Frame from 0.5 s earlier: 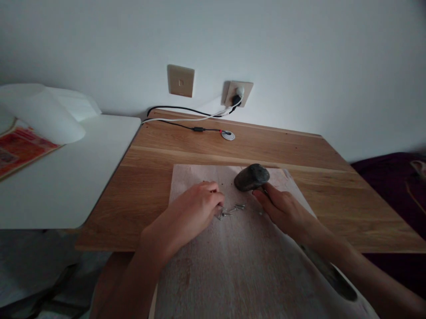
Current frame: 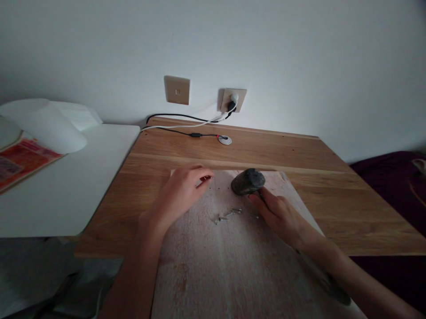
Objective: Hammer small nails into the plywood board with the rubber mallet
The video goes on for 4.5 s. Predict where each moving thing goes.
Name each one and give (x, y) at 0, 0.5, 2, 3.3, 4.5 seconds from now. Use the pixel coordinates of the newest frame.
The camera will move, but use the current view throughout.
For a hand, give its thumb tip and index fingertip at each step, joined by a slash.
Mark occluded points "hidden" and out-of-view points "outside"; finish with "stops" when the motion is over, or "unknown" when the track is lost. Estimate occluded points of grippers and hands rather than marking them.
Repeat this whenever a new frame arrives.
black rubber mallet: (250, 183) (249, 183) (249, 183) (232, 173) (235, 180)
left hand: (208, 178)/(214, 179) (208, 185)/(214, 185) (206, 186)/(217, 178) (205, 190)/(210, 181) (208, 186)/(211, 190)
right hand: (251, 195)/(253, 203) (251, 194)/(254, 203) (251, 195)/(256, 204) (233, 187)/(236, 197) (237, 192)/(241, 202)

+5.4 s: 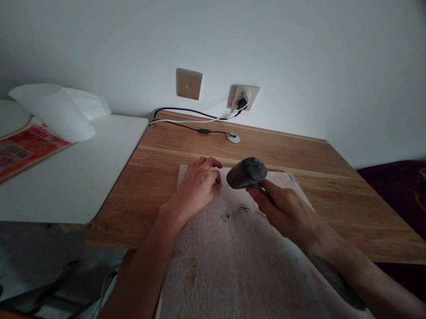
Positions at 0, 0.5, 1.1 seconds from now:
black rubber mallet: (248, 175) (254, 165) (248, 175)
left hand: (217, 182)/(218, 187) (218, 187)/(220, 178) (217, 182)/(222, 188)

